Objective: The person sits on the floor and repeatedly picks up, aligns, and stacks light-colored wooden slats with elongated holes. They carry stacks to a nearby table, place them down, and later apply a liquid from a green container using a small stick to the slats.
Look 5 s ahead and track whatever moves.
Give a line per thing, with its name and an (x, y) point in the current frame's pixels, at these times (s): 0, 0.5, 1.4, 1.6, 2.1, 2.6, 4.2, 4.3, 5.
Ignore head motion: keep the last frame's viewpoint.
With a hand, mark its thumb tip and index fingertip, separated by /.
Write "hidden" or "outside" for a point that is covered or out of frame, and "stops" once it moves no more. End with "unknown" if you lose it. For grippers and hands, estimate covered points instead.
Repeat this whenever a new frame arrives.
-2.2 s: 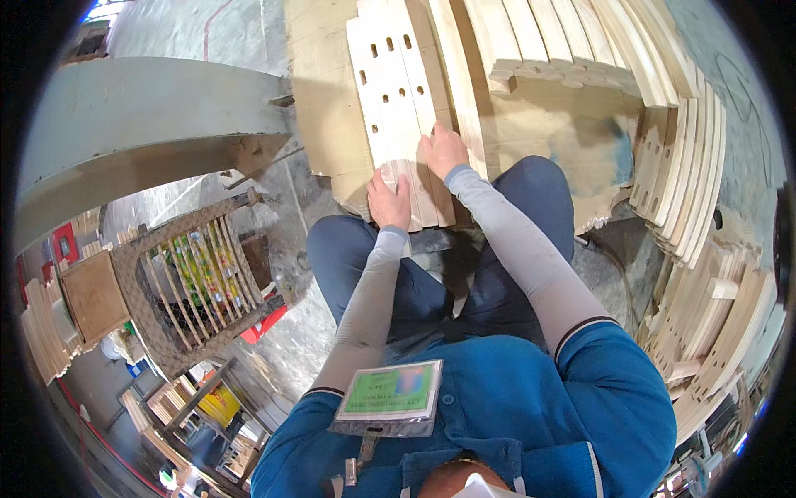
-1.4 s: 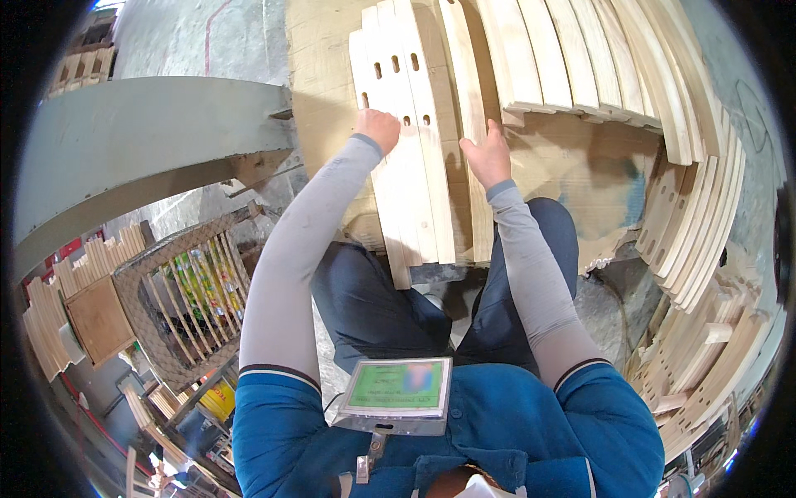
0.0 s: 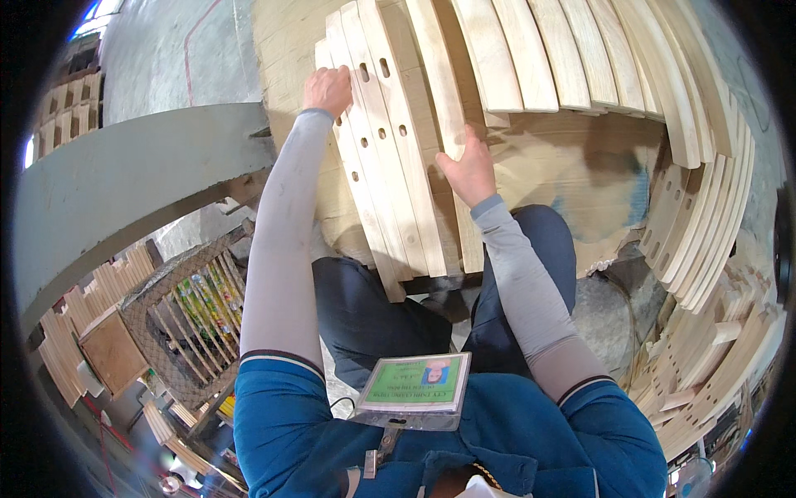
curved wooden slat with holes: (453, 124) (459, 120) (428, 139) (427, 142) (429, 142) (427, 144) (412, 159) (421, 161) (421, 161)
left hand: (344, 80)/(340, 82) (295, 126)/(301, 131) (343, 98)/(333, 97) (350, 78)/(347, 80) (343, 104)/(336, 107) (361, 150)/(358, 148) (389, 154)/(347, 153) (403, 146)/(364, 141) (391, 173)/(394, 161)
right hand: (441, 156)/(469, 127) (451, 158)/(478, 127) (432, 178)/(443, 170) (432, 176)/(443, 167) (428, 177)/(443, 163) (427, 177)/(442, 162) (426, 157)/(452, 143) (447, 152)/(471, 144) (593, 264)/(590, 248)

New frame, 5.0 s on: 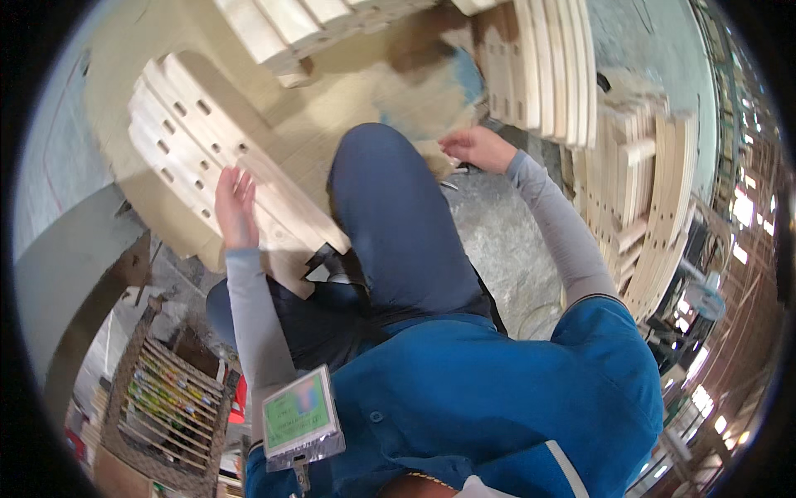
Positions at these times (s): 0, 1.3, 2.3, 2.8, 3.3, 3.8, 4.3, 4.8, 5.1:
air blow gun with hose: (453, 178) (258, 165) (189, 72) (179, 31) (191, 43) (206, 85) (420, 108) (467, 152) (467, 152)
bundle of slotted wooden slats: (259, 31) (259, 31) (259, 31) (259, 31) (259, 31) (259, 31) (259, 31) (243, 12) outside
left hand: (224, 176)/(227, 167) (218, 224)/(203, 222) (226, 226)/(213, 221) (230, 228)/(218, 223) (226, 233)/(214, 226) (230, 224)/(217, 218) (218, 231)/(208, 223) (312, 79)/(282, 83) (308, 78)/(282, 84)
right hand: (450, 155)/(443, 145) (284, 164)/(301, 184) (184, 68)/(201, 62) (177, 35)/(192, 31) (181, 44)/(197, 38) (203, 86)/(223, 82) (466, 148)/(450, 122) (337, 44)/(334, 9) (221, 22)/outside

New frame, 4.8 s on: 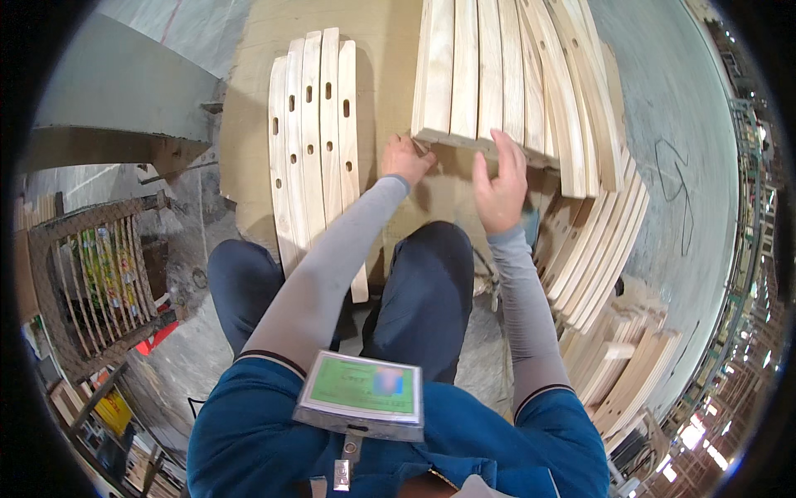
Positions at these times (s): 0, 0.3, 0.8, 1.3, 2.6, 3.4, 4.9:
bundle of slotted wooden slats: (432, 68) (428, 42) (416, 88) (388, 73) (325, 180) (332, 163) (336, 161)
curved wooden slat with holes: hidden hidden hidden (343, 72) (324, 50) stops
left hand: (430, 158)/(407, 141) (428, 154)/(407, 142) (404, 201)/(400, 187) (372, 145)/(403, 128) (316, 267)/(291, 259) (317, 98)/(313, 90) (341, 95)/(331, 91)
right hand: (482, 158)/(497, 132) (420, 65)/(450, 31) (415, 115)/(448, 63) (410, 103)/(443, 52) (334, 235)/(357, 214) (343, 184)/(369, 168) (338, 188)/(365, 173)

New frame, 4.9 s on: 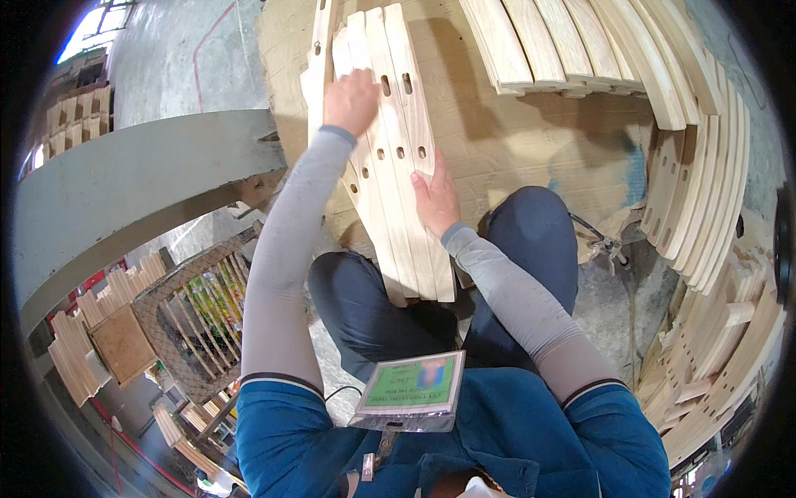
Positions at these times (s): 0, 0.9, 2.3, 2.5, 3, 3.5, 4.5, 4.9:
left hand: (378, 84)/(367, 84) (408, 79)/(393, 71) (357, 102)/(353, 105) (380, 101)/(372, 107) (353, 107)/(356, 93) (362, 126)/(359, 130) (325, 107)/(333, 112) (365, 174)/(354, 163)

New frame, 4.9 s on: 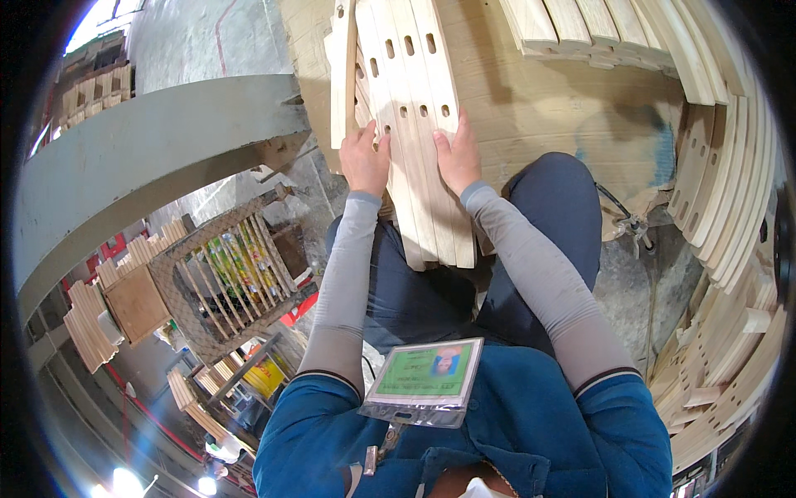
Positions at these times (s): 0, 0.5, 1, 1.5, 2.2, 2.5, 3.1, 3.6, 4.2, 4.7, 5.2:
bundle of slotted wooden slats: (415, 121) (417, 121) (419, 116) (421, 113) (417, 112) (418, 114) (424, 131) (420, 131) (387, 225) hidden outside
curved wooden slat with holes: (343, 44) (343, 44) (343, 44) (330, 98) (352, 150) (357, 150) (361, 179) (351, 185) hidden hidden hidden
left hand: (386, 135)/(375, 124) (394, 132)/(386, 136) (332, 81)/(302, 77) (383, 164)/(370, 152) (369, 139)/(386, 132) (368, 139)/(385, 134) (369, 147)/(390, 141) (355, 147)/(386, 125) (317, 276)/(337, 233) outside unknown
right hand: (436, 133)/(464, 107) (437, 132)/(465, 107) (445, 128)/(465, 106) (446, 127)/(466, 106) (437, 95)/(449, 71) (457, 82)/(465, 99) (458, 89)/(439, 93) (452, 88)/(439, 86) (482, 228)/(445, 197) outside outside

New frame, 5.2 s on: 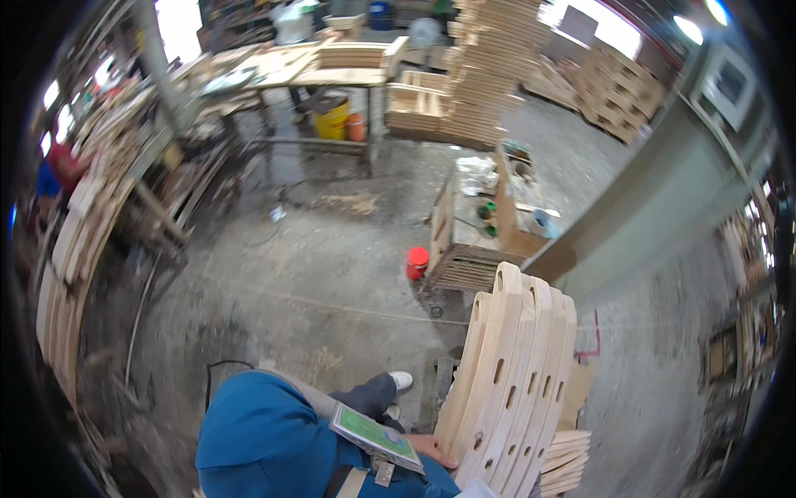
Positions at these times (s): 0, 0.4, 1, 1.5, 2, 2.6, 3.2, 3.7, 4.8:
bundle of slotted wooden slats: (516, 392) (500, 337) (191, 292) (107, 281) (87, 282) (61, 291) (64, 295) (71, 308) (47, 276)
left hand: (458, 462)/(452, 466) (482, 434)/(489, 433) (194, 375)/(214, 361) (70, 346)/(82, 316) unknown
right hand: (499, 397)/(479, 383) (456, 344)/(428, 347) (200, 277)/(205, 301) (108, 244)/(113, 268) (74, 265)/(82, 287) unknown

